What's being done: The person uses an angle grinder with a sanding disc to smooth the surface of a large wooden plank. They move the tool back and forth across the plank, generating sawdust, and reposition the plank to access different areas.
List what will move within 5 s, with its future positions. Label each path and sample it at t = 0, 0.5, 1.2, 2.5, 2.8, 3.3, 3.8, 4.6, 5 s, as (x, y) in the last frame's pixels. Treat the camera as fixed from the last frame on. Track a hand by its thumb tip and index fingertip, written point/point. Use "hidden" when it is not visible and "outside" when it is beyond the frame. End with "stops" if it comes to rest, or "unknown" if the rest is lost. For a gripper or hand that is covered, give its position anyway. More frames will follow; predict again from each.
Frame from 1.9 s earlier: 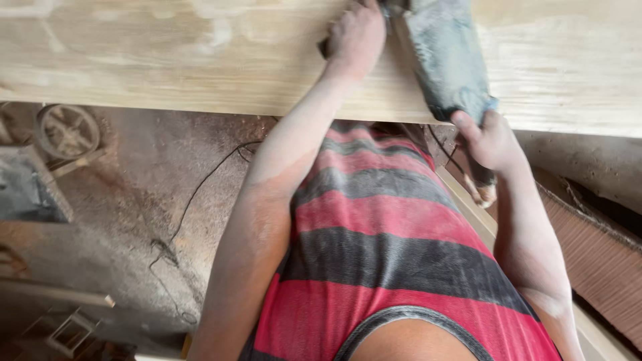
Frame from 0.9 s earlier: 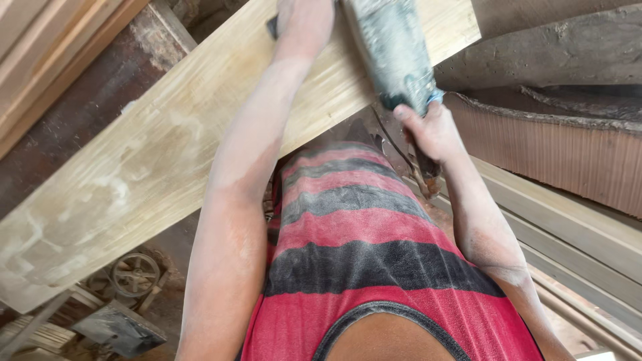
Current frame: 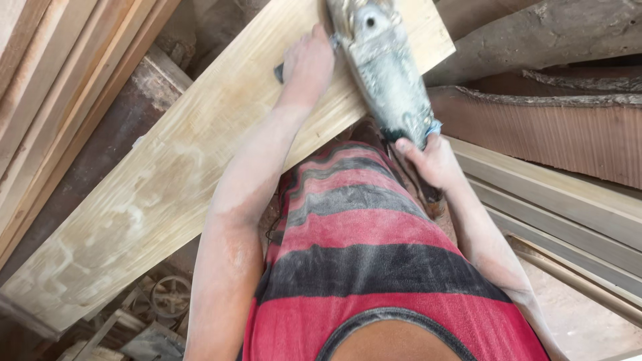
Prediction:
dusty grey-green angle grinder: (386, 72) (363, 67) (336, 51) (376, 45) (415, 33) (384, 36) (388, 74) (425, 82) (355, 105)
left hand: (321, 45)/(318, 36) (301, 60)/(299, 55) (273, 56)/(269, 47) (305, 29)/(302, 10) (337, 2)/outside (309, 15)/(308, 5) (317, 52)/(314, 41) (357, 55)/(354, 49) (287, 91)/(283, 88)
right hand: (400, 140)/(421, 136) (389, 143)/(409, 138) (386, 115)/(411, 109) (401, 115)/(426, 118) (422, 109)/(436, 120) (403, 107)/(427, 109) (404, 142)/(425, 142) (431, 153)/(437, 162) (376, 169)/(397, 166)

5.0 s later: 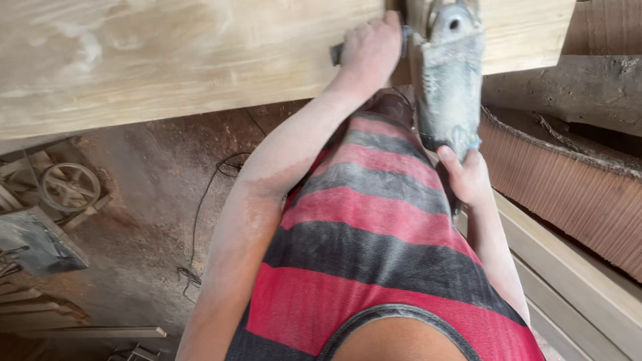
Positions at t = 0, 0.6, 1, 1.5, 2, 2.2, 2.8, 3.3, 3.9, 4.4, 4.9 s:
dusty grey-green angle grinder: (450, 75) (420, 68) (514, 73) (487, 80) (464, 115) (463, 99) (464, 105) (498, 116) (345, 82) (441, 84) (535, 76)
left hand: (385, 33)/(381, 29) (353, 34)/(349, 21) (453, 17)/(454, 14) (427, 39)/(429, 20) (413, 70)/(415, 56) (412, 59)/(415, 46) (410, 67)/(410, 51) (441, 64)/(438, 60) (281, 70)/(274, 59) (364, 53)/(360, 50) (472, 25)/(470, 25)
right hand: (442, 149)/(455, 153) (429, 138)/(453, 142) (497, 136)/(503, 152) (481, 155)/(497, 160) (459, 182)/(472, 179) (455, 175)/(471, 176) (456, 178)/(473, 178) (471, 181)/(475, 190) (364, 145)/(398, 139) (442, 152)/(476, 153) (507, 156)/(511, 167)

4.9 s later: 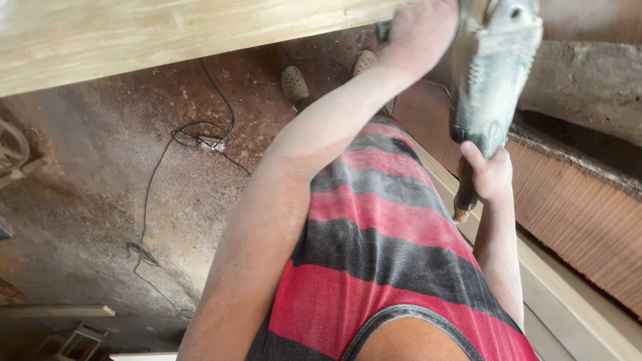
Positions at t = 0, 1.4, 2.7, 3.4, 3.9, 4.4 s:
dusty grey-green angle grinder: (494, 68) (456, 88) (436, 60) (358, 48) (482, 45) (501, 47)
left hand: (439, 10)/(437, 9) (386, 48)/(382, 44) (376, 1)/outside (289, 23)/(284, 15) outside outside
right hand: (464, 143)/(466, 153) (446, 157)/(468, 156) (419, 140)/(434, 141) (380, 121)/(413, 117) (466, 121)/(484, 129) (475, 126)/(484, 132)

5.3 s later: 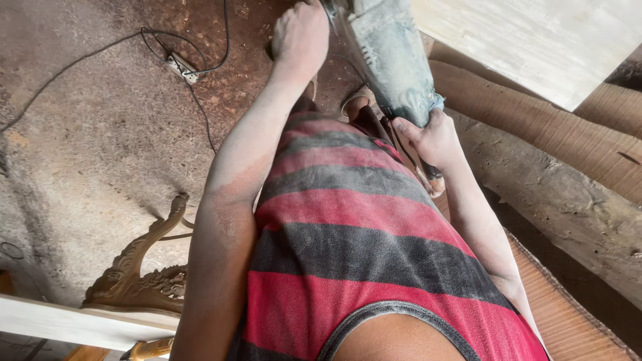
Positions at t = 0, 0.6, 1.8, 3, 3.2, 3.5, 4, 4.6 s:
dusty grey-green angle grinder: (391, 52) (491, 103) (477, 67) (527, 106) (558, 110) (542, 104) (446, 65) (514, 101)
left hand: (313, 12)/(308, 11) (426, 63)/(423, 60) (413, 23)/(401, 22) (468, 65)/(465, 64) (507, 58)/(504, 58) (485, 53)/(483, 53) (377, 30)/(372, 29) (451, 57)/(447, 56)
right hand: (396, 121)/(419, 111) (471, 169)/(486, 175) (468, 143)/(472, 140) (499, 173)/(505, 177) (508, 173)/(505, 182) (495, 171)/(499, 175) (440, 137)/(459, 138) (484, 171)/(500, 173)

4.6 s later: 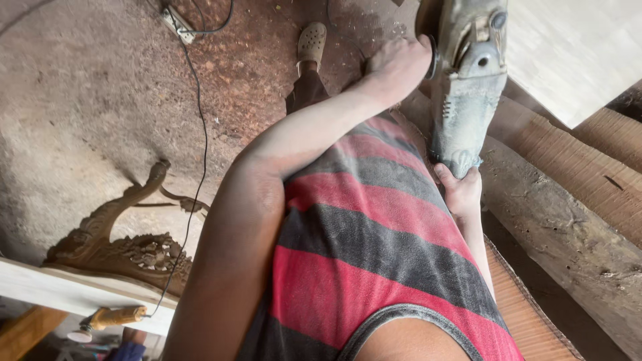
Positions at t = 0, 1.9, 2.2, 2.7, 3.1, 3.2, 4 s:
dusty grey-green angle grinder: (469, 100) (467, 88) (424, 52) (405, 46) (385, 17) (364, 8) (439, 80)
right hand: (439, 167)/(454, 171) (402, 160)/(402, 159) (385, 138)/(388, 132) (382, 127)/(386, 128) (369, 106)/(379, 108) (358, 95)/(375, 93) (403, 145)/(407, 150)

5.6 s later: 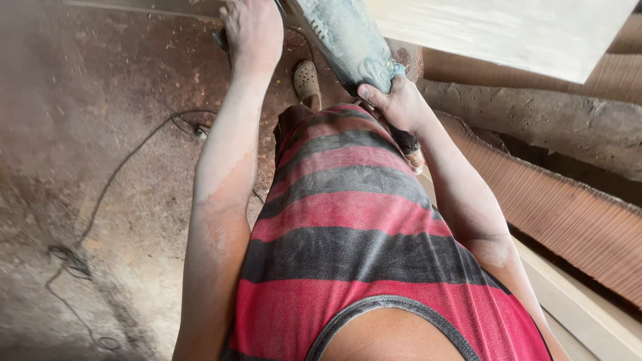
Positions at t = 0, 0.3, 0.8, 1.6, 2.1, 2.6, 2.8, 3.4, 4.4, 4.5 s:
dusty grey-green angle grinder: (343, 28) (409, 63) (480, 82) (454, 83) (525, 103) (491, 89) (458, 74) (320, 47) (502, 41) (516, 43)
left hand: outside (343, 24)/(335, 16) (431, 37)/(427, 28) (408, 41)/(404, 31) (496, 44)/(494, 38) (441, 49)/(438, 43) (394, 48)/(389, 37) (239, 38)/(223, 28) (433, 15)/(429, 12) (449, 12)/(444, 8)
right hand: (360, 91)/(382, 89) (413, 126)/(426, 130) (468, 141)/(473, 153) (446, 147)/(457, 150) (491, 154)/(484, 166) (465, 156)/(474, 159) (449, 144)/(467, 145) (349, 102)/(371, 86) (500, 113)/(502, 123) (506, 115)/(504, 128)

